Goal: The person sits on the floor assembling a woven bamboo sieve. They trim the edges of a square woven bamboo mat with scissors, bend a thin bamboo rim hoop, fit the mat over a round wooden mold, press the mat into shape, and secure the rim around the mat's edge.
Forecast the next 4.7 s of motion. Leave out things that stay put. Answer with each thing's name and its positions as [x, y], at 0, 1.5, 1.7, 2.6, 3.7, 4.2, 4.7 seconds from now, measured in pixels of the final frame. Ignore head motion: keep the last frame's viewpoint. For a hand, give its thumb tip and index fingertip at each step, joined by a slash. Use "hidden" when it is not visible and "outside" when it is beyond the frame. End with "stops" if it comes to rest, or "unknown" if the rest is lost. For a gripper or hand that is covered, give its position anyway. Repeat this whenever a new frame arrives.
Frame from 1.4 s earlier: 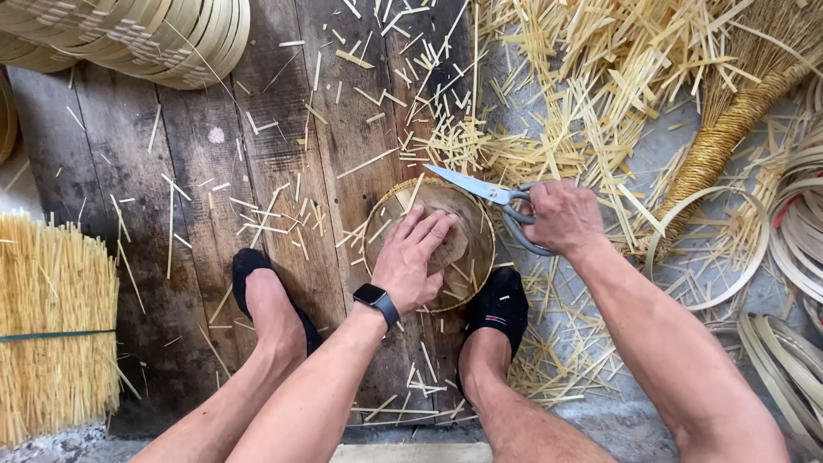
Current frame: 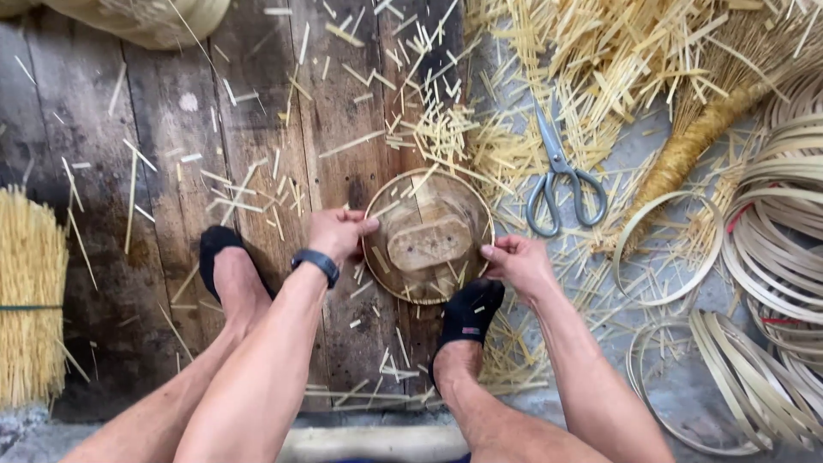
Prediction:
round wooden mold: [428, 237] [402, 235] [508, 175] [539, 210] stops
round woven bamboo sieve: [428, 237] [401, 235] [381, 223] [354, 203] [368, 194] [399, 195] hidden
left hand: [374, 222]/[368, 216] [323, 225]/[348, 223] [312, 211]/[333, 210] [389, 277]/[389, 257] [343, 247]/[353, 236] [325, 224]/[350, 217] unknown
right hand: [484, 244]/[485, 242] [393, 252]/[419, 200] [530, 198]/[518, 187] [432, 258]/[410, 244] [422, 255]/[413, 242] [440, 296]/[436, 289] [445, 302]/[440, 294]

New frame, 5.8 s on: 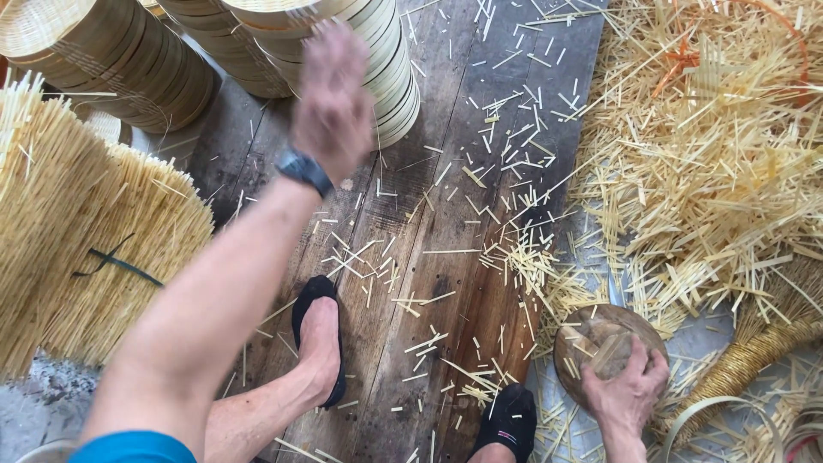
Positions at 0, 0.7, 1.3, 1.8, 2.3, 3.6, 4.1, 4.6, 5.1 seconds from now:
round wooden mold: [608, 355] [468, 307] [465, 289] [465, 289] hidden hidden hidden hidden hidden
woven bamboo mat: hidden hidden outside outside [467, 287] stops
thin bamboo rim hoop: [723, 435] [723, 435] [723, 435] [723, 435] [723, 435] [650, 345] [530, 363] [512, 426] [504, 372]
left hand: [366, 98]/[364, 46] [379, 250]/[377, 229] [324, 286]/[336, 299] [318, 283]/[328, 294] [425, 358]/[444, 332] [522, 257]/[525, 232] [474, 289]/[499, 319] [488, 262]/[482, 329] [472, 277]/[476, 301]
right hand: [587, 368]/[638, 341] [503, 337]/[495, 335] [515, 334]/[505, 336] [519, 329]/[513, 323] [507, 321]/[515, 312] [702, 441]/[689, 437] [547, 304]/[554, 285] [497, 326]/[503, 316] [605, 327]/[573, 334]

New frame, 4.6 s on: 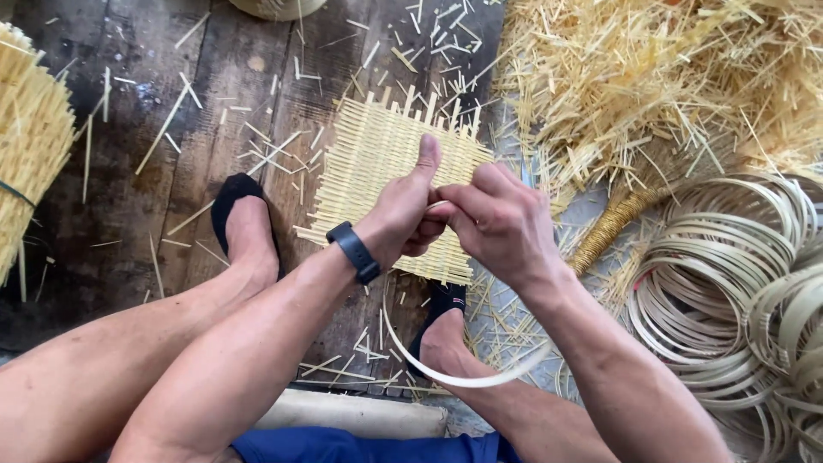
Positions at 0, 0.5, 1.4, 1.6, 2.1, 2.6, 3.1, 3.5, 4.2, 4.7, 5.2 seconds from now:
woven bamboo mat: [392, 186] [392, 186] [392, 186] [392, 186] [392, 186] [392, 186] [392, 186] [421, 165] [404, 188] [403, 195] [420, 186]
thin bamboo rim hoop: [465, 296] [451, 256] [398, 192] [397, 198] [397, 198] [400, 203] [393, 215] [416, 187] [400, 199] [398, 198] [411, 190]
left hand: [429, 142]/[429, 213] [412, 164]/[418, 189] [343, 161]/[340, 156] [341, 176]/[338, 165] [346, 175]/[342, 165] [348, 178]/[343, 171] [359, 177]/[353, 168] [421, 136]/[422, 135] [417, 134]/[404, 147] [420, 155]/[410, 142] [380, 237]/[389, 226]
right hand: [445, 205]/[449, 195] [538, 195]/[509, 208] [461, 209]/[465, 199] [453, 204]/[457, 197] [455, 206]/[460, 204] [454, 210]/[458, 210] [427, 222]/[444, 207] [374, 237]/[374, 200] [432, 147]/[429, 159] [529, 174]/[527, 169] [514, 251]/[531, 239]

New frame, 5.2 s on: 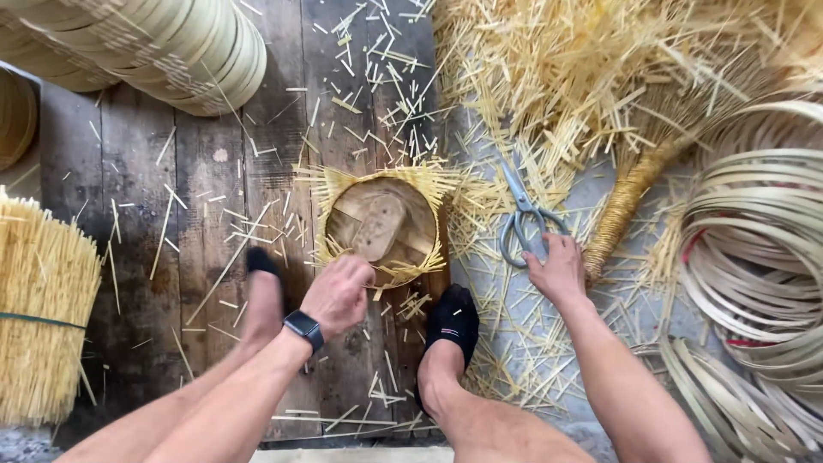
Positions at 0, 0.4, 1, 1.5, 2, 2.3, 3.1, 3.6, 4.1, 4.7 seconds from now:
gray metal scissors: [526, 210] [520, 225] [422, 229] [461, 236] [454, 209] [464, 207] [466, 210] [459, 204] [453, 213] [462, 217]
round wooden mold: [382, 225] [385, 220] [369, 212] [382, 224] [392, 228] [390, 235] [384, 227] [392, 239] [394, 244] [380, 237]
woven bamboo mat: [382, 225] [391, 208] [370, 201] [380, 222] [392, 227] [388, 233] [382, 226] [389, 237] [392, 240] [380, 233]
left hand: [363, 283]/[367, 270] [407, 236]/[393, 183] [400, 247]/[393, 200] [413, 256]/[400, 215] [412, 269]/[416, 238] [402, 271]/[413, 248] [394, 256]/[362, 196] [390, 266]/[385, 200] [382, 271]/[403, 212] [385, 274]/[403, 231]
right hand: [527, 257]/[544, 239] [516, 265]/[523, 252] [421, 253]/[425, 265] [460, 259]/[490, 246] [468, 229]/[492, 218] [481, 222]/[496, 216] [494, 222]/[504, 225] [474, 225]/[499, 219] [476, 237]/[489, 222] [488, 229]/[497, 227]

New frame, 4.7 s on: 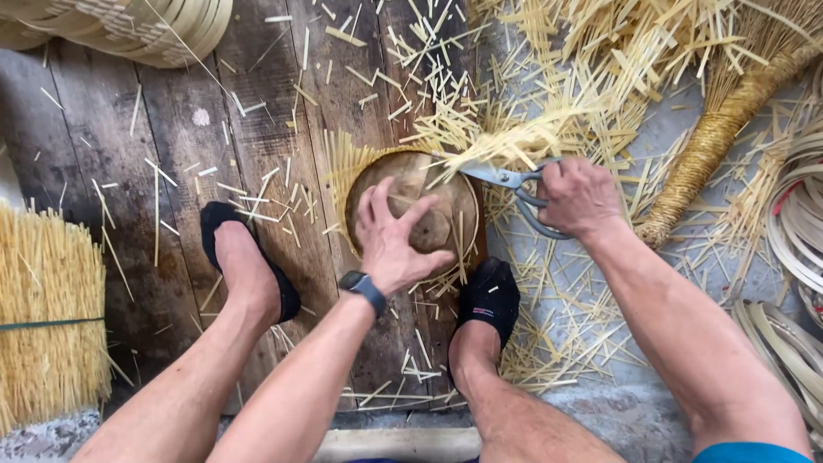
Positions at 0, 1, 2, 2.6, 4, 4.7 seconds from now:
gray metal scissors: [509, 179] [498, 171] [517, 180] [584, 155] [574, 151] [574, 151]
round wooden mold: [411, 213] [426, 214] [412, 219] [423, 223] [437, 203] [479, 263]
woven bamboo mat: [410, 212] [426, 214] [412, 219] [423, 223] [438, 202] [486, 214]
thin bamboo rim hoop: hidden [426, 214] [412, 219] [423, 223] [438, 202] [486, 220]
left hand: [420, 256]/[438, 205] [447, 239]/[413, 170] [415, 254]/[448, 204] [429, 199]/[420, 160] [380, 229]/[391, 226] [459, 275]/[453, 204]
right hand: [542, 188]/[554, 184] [524, 191]/[553, 173] [541, 195]/[556, 194] [568, 195]/[604, 185] [489, 238]/[481, 230] [461, 247]/[503, 202]

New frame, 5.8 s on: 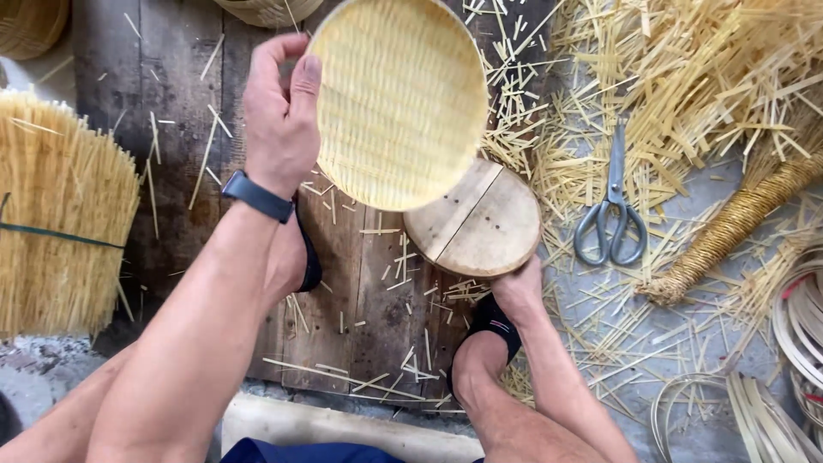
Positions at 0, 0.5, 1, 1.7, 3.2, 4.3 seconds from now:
round wooden mold: [475, 219] [472, 270] [434, 245] [434, 245] [446, 212] [446, 182]
woven bamboo mat: [396, 100] [447, 199] [469, 155] hidden hidden hidden
thin bamboo rim hoop: [396, 100] [447, 199] [469, 155] hidden hidden hidden
left hand: [315, 70]/[323, 51] [411, 134]/[413, 131] [420, 227]/[445, 212] [273, 210]/[286, 224] [279, 209]/[295, 223] [267, 203]/[286, 215]
right hand: [489, 258]/[501, 234] [481, 264]/[479, 248] [506, 279]/[503, 256] [513, 282]/[506, 263] [494, 243]/[489, 243] [502, 243]/[496, 234]

